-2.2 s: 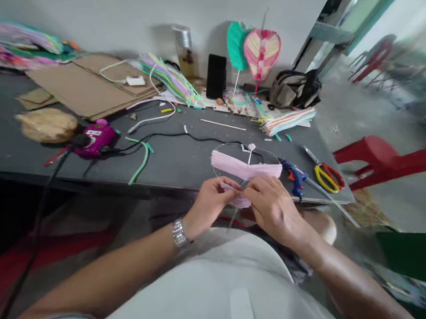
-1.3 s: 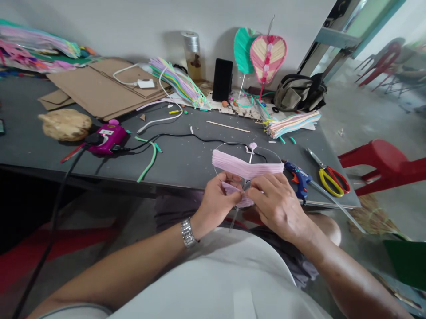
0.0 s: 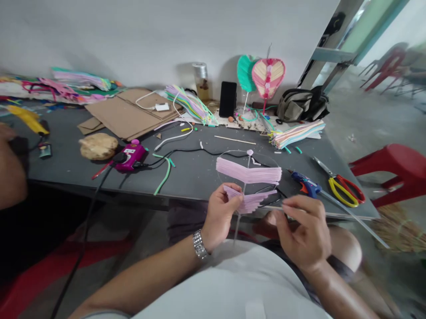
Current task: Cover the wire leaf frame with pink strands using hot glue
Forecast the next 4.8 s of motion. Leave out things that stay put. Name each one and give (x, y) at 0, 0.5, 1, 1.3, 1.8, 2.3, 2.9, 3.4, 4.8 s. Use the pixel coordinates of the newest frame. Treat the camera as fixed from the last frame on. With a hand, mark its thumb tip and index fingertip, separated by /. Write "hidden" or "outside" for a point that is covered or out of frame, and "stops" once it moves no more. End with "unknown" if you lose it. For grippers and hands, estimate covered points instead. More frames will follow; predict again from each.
wire leaf frame with pink strands: (246, 181) (255, 182) (233, 187) (232, 190) (233, 194) (243, 191) (249, 194) (238, 193) (231, 184)
blue hot glue gun: (308, 186) (308, 186) (308, 186) (308, 186) (308, 186) (308, 186) (308, 186) (308, 186) (338, 189)
left hand: (248, 195)/(240, 191) (256, 198)/(244, 186) (248, 204)/(247, 200) (238, 193)/(246, 195) (254, 204)/(253, 202) (256, 204)/(254, 204) (255, 204)/(254, 202) (254, 204)/(252, 208) (247, 200)/(242, 198)
right hand: (276, 208)/(277, 207) (256, 211)/(254, 206) (265, 212)/(255, 205) (266, 213)/(258, 207) (267, 212)/(258, 206) (278, 210)/(268, 202) (277, 216)/(276, 213) (274, 212)/(270, 217) (325, 203)/(326, 196)

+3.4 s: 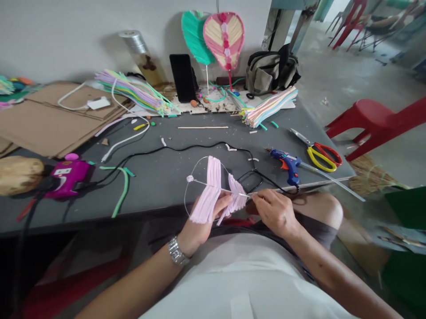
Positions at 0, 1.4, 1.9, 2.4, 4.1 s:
wire leaf frame with pink strands: (214, 189) (201, 183) (201, 184) (200, 185) (206, 187)
blue hot glue gun: (289, 163) (315, 159) (277, 193) (253, 209) (249, 213)
left hand: (232, 197)/(232, 200) (222, 197)/(218, 194) unknown
right hand: (256, 199)/(253, 204) (305, 177)/(305, 169) (259, 206)/(258, 207) (254, 212)/(255, 214) (254, 216)/(253, 214)

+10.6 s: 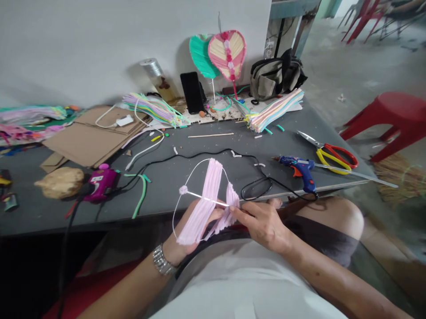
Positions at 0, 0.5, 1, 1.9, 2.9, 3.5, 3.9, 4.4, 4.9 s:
wire leaf frame with pink strands: (208, 200) (211, 197) (210, 199) (211, 198) (251, 177) (256, 182) (246, 184) (244, 186) (244, 180)
left hand: (230, 211)/(230, 212) (223, 206)/(229, 208) (227, 218)/(235, 211) (230, 213)/(235, 208) (251, 210)/(247, 216) (247, 205)/(243, 211) (249, 205)/(242, 210) (248, 207)/(242, 208) (231, 212)/(225, 206)
right hand: (248, 214)/(231, 211) (249, 213)/(234, 211) (251, 214)/(234, 212) (252, 213)/(234, 208) (254, 221)/(250, 215) (245, 218)/(247, 220) (250, 213)/(256, 215) (248, 214)/(252, 215) (253, 211)/(259, 215)

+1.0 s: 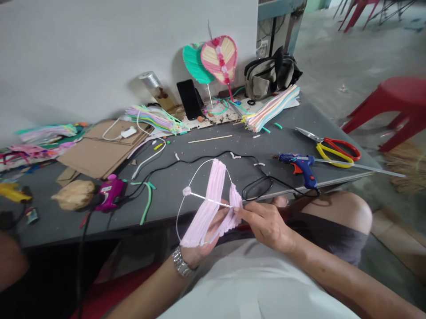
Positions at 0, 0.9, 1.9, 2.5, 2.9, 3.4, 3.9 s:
wire leaf frame with pink strands: (211, 201) (211, 201) (248, 177) (254, 182) (244, 185) (243, 186) (242, 180)
left hand: (229, 219)/(236, 212) (230, 214)/(236, 209) (249, 209)/(247, 215) (245, 205)/(243, 211) (247, 205)/(243, 210) (246, 207)/(242, 209) (231, 212)/(226, 207)
right hand: (252, 214)/(234, 213) (253, 213)/(235, 208) (253, 220)/(251, 214) (247, 218)/(249, 220) (251, 213)/(257, 214) (249, 214)/(253, 215) (254, 211)/(260, 214)

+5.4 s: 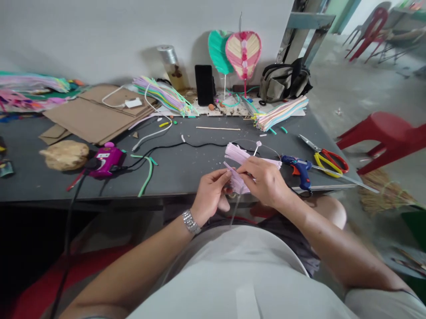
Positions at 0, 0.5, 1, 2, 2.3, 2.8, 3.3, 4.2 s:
wire leaf frame with pink strands: (249, 168) (246, 168) (245, 170) (254, 181) (255, 182) (257, 186) (258, 187) (260, 188)
left hand: (236, 171)/(236, 173) (236, 177)/(237, 177) (238, 176)/(236, 175) (241, 176)/(240, 178) (243, 177)/(241, 180) (245, 178)/(242, 182) stops
right hand: (243, 173)/(238, 178) (242, 178)/(236, 180) (242, 179)/(237, 179) (238, 158)/(238, 162) (243, 164)/(242, 169) (242, 169)/(243, 173) stops

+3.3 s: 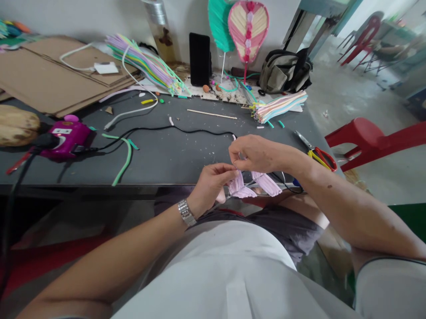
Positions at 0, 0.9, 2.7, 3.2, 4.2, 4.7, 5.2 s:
wire leaf frame with pink strands: (255, 182) (257, 183) (239, 161) (241, 166) (240, 161) stops
blue hot glue gun: (297, 183) (297, 183) (307, 169) (289, 174) (254, 177) stops
left hand: (244, 173)/(239, 175) (245, 173)/(240, 175) (226, 159)/(220, 158) (227, 161)/(222, 161) (226, 152)/(220, 158) stops
right hand: (238, 162)/(241, 166) (239, 163)/(243, 167) (307, 167)/(307, 169) (274, 185)/(270, 185) (244, 188)/(244, 191) (243, 187)/(244, 185) unknown

